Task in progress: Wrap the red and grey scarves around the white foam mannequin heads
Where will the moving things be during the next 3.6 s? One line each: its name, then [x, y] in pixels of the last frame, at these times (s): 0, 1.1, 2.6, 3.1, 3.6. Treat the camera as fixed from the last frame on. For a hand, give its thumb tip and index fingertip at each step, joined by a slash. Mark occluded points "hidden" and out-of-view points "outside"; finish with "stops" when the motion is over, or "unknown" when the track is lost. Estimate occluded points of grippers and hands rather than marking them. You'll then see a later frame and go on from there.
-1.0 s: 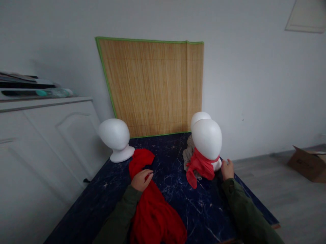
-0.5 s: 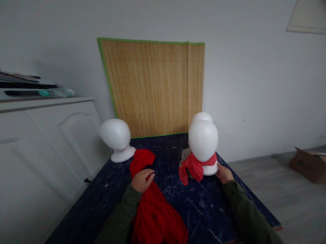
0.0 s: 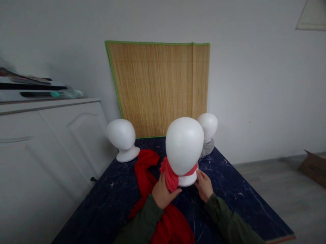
white foam mannequin head: [184, 150] [166, 167] [103, 159] [102, 158] [102, 157]
coral red scarf: [171, 176] [156, 187] [163, 188] [158, 193] [157, 192]
right hand: [197, 170]/[195, 169] [181, 177]/[180, 183] [173, 186]/[172, 196] [165, 208]/[166, 209] [166, 206]/[164, 209]

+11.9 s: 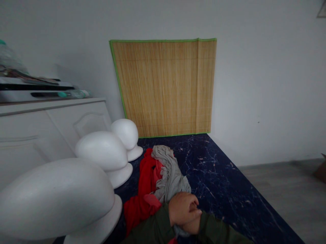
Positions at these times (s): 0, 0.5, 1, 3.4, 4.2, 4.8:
white foam mannequin head: [64, 201] [64, 201] [64, 201] [170, 154] [194, 161] [194, 161]
grey scarf: [170, 176] [170, 176] [181, 187] outside outside [203, 224]

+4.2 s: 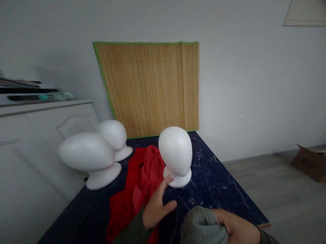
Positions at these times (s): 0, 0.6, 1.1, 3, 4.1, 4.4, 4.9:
grey scarf: [203, 227] [180, 210] [179, 222] [165, 126] [193, 167] [186, 183] [181, 189]
left hand: [176, 201]/[170, 175] [160, 192]/[162, 196] [160, 226]/[172, 210] unknown
right hand: outside/[196, 234] [206, 239]/[183, 197] [195, 186]/[195, 194] [202, 118]/[202, 118] [208, 163]/[208, 161] [198, 193]/[198, 173] [188, 192]/[187, 184]

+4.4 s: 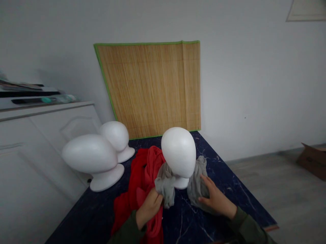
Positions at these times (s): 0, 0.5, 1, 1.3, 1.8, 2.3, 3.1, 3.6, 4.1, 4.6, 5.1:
white foam mannequin head: [179, 156] [179, 156] [179, 156] [179, 156] [179, 156] [179, 156] [183, 145] [191, 136] [198, 129] stops
grey scarf: [190, 185] [185, 192] [180, 192] [181, 190] [184, 185] [182, 189] [182, 177] [188, 160] [192, 148] stops
left hand: [162, 193]/[166, 192] [175, 200]/[177, 192] unknown
right hand: [202, 196]/[202, 175] [192, 194]/[191, 186] [179, 200]/[177, 190] [183, 197]/[184, 190] [205, 174]/[202, 168] [194, 170]/[190, 169] [195, 161]/[190, 162] unknown

